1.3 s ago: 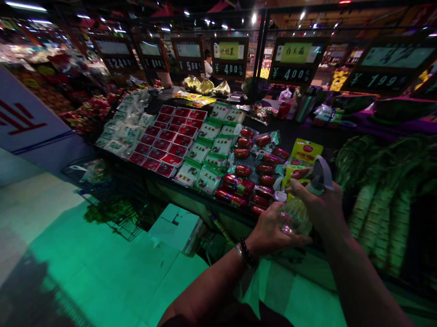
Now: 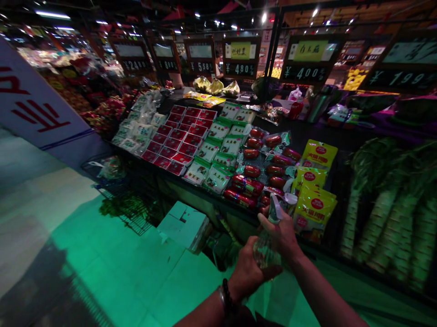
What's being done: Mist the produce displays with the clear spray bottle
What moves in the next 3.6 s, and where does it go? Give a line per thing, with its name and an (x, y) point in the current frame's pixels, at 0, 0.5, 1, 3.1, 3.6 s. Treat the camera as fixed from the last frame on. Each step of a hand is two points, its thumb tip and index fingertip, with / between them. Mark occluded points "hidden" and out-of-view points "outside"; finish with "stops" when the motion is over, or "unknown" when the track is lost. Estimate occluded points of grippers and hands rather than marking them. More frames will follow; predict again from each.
clear spray bottle: (269, 239) (277, 196) (261, 218) (136, 221) (139, 172)
left hand: (283, 273)/(267, 246) (289, 229)/(272, 204) (274, 251)/(260, 228) unknown
right hand: (258, 213)/(264, 213) (264, 171)/(271, 171) (249, 200)/(254, 199) (135, 200)/(149, 200) (130, 153)/(139, 156)

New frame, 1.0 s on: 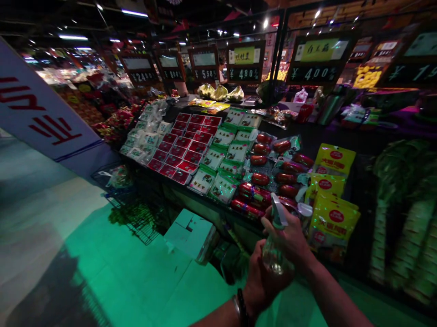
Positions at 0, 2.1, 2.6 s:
clear spray bottle: (277, 240) (139, 242) (143, 186)
right hand: (263, 219)/(268, 218) (139, 218)/(153, 217) (134, 167)/(144, 169)

